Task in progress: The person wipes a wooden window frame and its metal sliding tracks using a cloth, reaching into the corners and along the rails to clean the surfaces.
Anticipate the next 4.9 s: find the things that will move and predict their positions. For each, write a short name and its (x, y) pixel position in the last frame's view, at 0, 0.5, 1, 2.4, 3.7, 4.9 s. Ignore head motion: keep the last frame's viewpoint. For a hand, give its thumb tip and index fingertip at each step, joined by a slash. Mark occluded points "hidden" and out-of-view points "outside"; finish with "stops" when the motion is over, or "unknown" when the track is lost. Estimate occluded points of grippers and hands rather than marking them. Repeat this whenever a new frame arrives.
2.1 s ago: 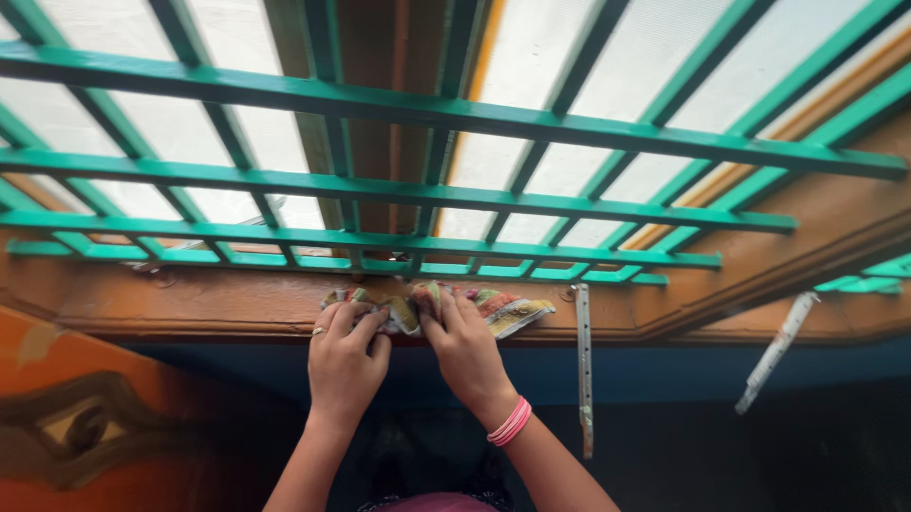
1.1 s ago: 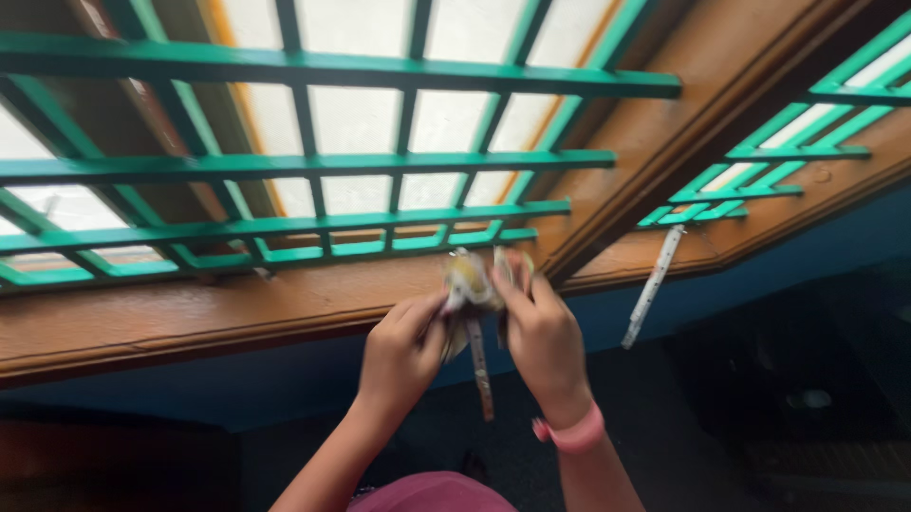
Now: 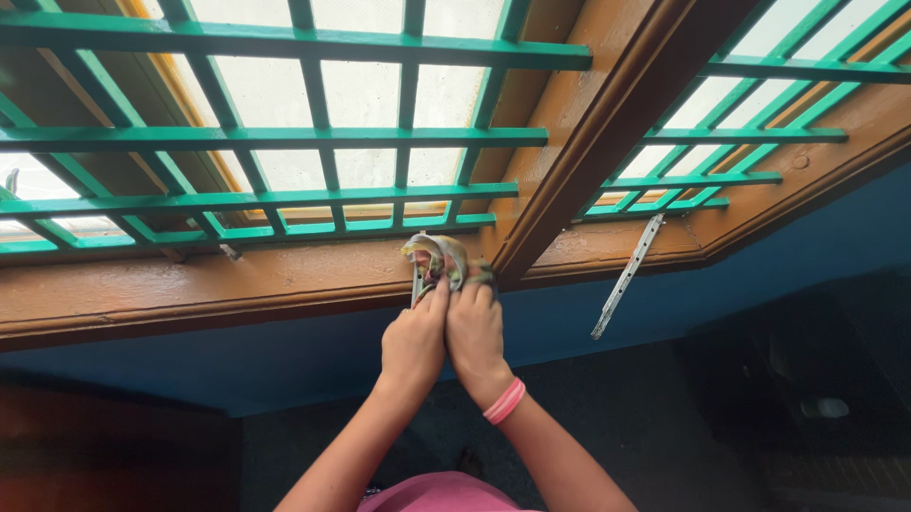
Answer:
multicolored striped cloth: (443, 262) (553, 412) (494, 357) hidden (521, 212) (501, 269)
left hand: (438, 320)/(441, 282) (453, 359)/(457, 337) (486, 395)/(484, 352) unknown
right hand: (459, 302)/(462, 286) (563, 400)/(559, 395) (532, 368)/(527, 359) outside (532, 233)/(577, 195) (519, 284)/(528, 264)

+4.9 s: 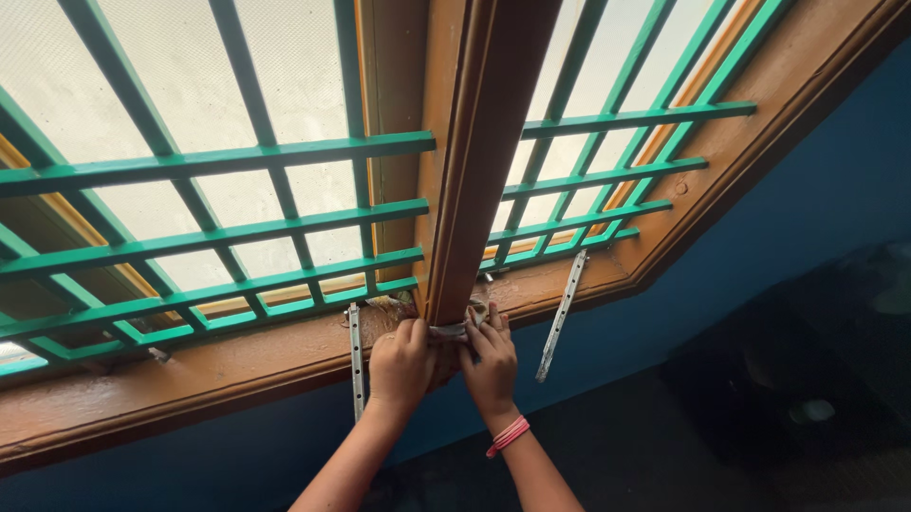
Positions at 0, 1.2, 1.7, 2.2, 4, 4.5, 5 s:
multicolored striped cloth: (443, 327) (658, 81) (628, 13) (566, 28) hidden (615, 22) outside
left hand: (427, 341)/(420, 331) outside unknown
right hand: (462, 338)/(467, 318) outside outside outside unknown

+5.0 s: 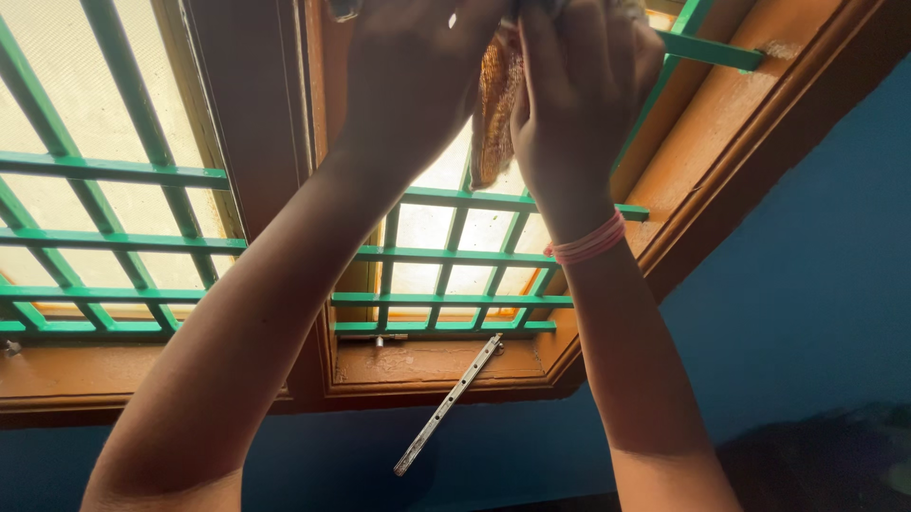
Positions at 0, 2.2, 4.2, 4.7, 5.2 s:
multicolored striped cloth: (497, 92) (569, 38) outside outside (657, 66)
left hand: (484, 20)/outside (561, 7)/outside unknown
right hand: (517, 47)/outside (587, 7)/outside outside unknown

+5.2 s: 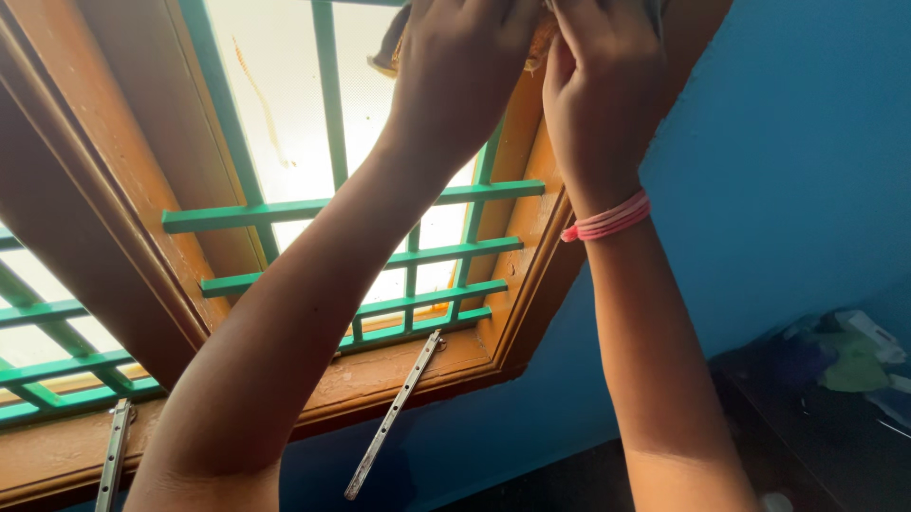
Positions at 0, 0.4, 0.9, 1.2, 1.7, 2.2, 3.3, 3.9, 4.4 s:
multicolored striped cloth: (538, 40) (535, 76) (513, 241) (613, 107) (655, 104) (569, 231) (471, 250) (382, 284) (334, 265)
left hand: (511, 26)/(531, 1) (500, 152)/(508, 126) (489, 229)/(478, 211) (618, 82)/(602, 41) (584, 170)/(591, 148) (554, 267)/(557, 258) (452, 254)/(444, 240) (356, 325)/(337, 296) (306, 284)/(297, 282)
right hand: (562, 24)/outside (535, 140)/(529, 110) (523, 202)/(514, 189) unknown

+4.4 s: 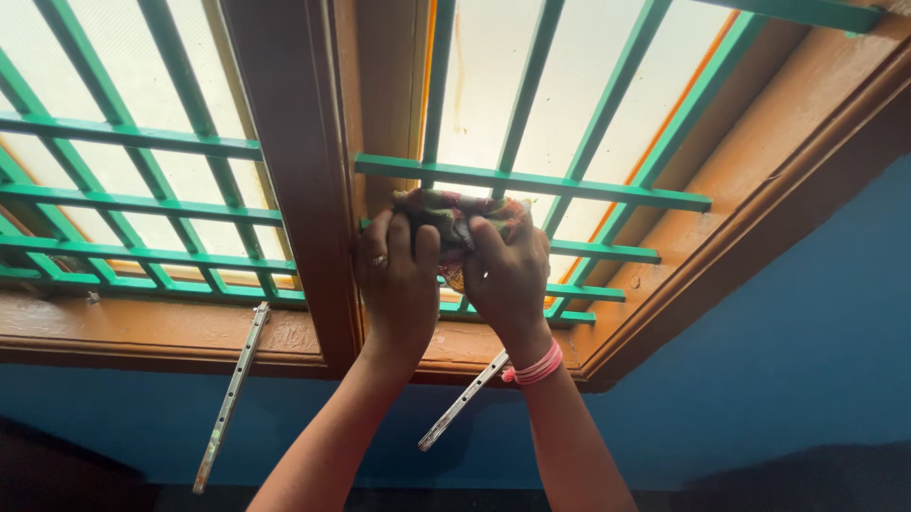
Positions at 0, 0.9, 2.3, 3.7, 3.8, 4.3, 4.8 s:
multicolored striped cloth: (454, 228) (462, 261) (474, 304) (472, 289) (478, 289) (503, 299) (526, 304)
left hand: (426, 239)/(420, 235) (428, 306)/(436, 286) (444, 328)/(436, 308) (446, 295)/(439, 296) (448, 292)/(443, 294) (473, 306)/(463, 293) (503, 319)/(499, 312)
right hand: (473, 244)/(474, 216) (470, 286)/(472, 256) (491, 289)/(500, 278) (478, 310)/(488, 294) (475, 310)/(483, 299) (505, 309)/(509, 302) (544, 323)/(546, 306)

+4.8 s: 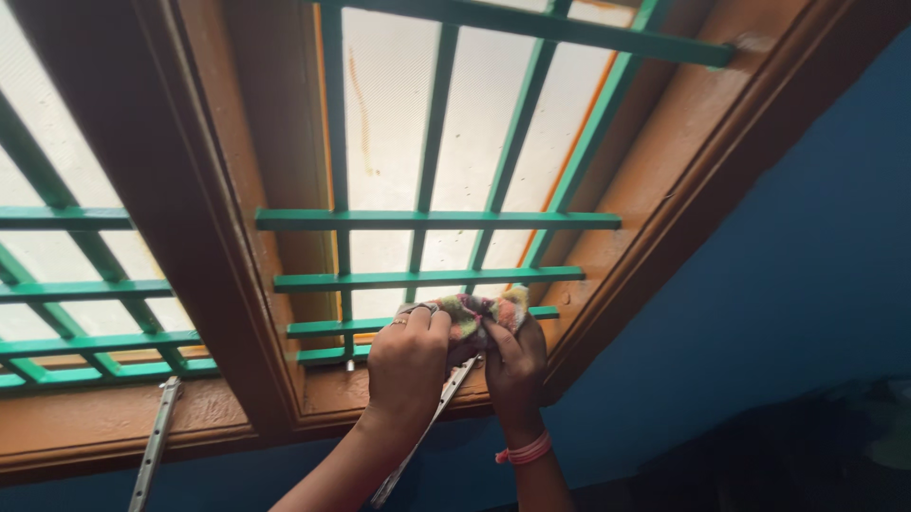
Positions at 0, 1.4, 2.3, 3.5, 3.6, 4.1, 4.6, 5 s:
multicolored striped cloth: (467, 316) (472, 305) (545, 299) (485, 340) (482, 341) (431, 351) (415, 358) (421, 434)
left hand: (443, 336)/(438, 328) (453, 329)/(448, 304) (483, 344)/(499, 310) (462, 347)/(471, 330) (458, 350)/(468, 334) (393, 368)/(397, 335) (380, 390)/(390, 353) (370, 492)/(383, 472)
right hand: (489, 333)/(488, 316) (486, 310)/(496, 296) (523, 304)/(545, 289) (498, 353)/(500, 328) (502, 354)/(502, 331) (445, 367)/(443, 334) (424, 385)/(434, 347) (461, 414)/(449, 362)

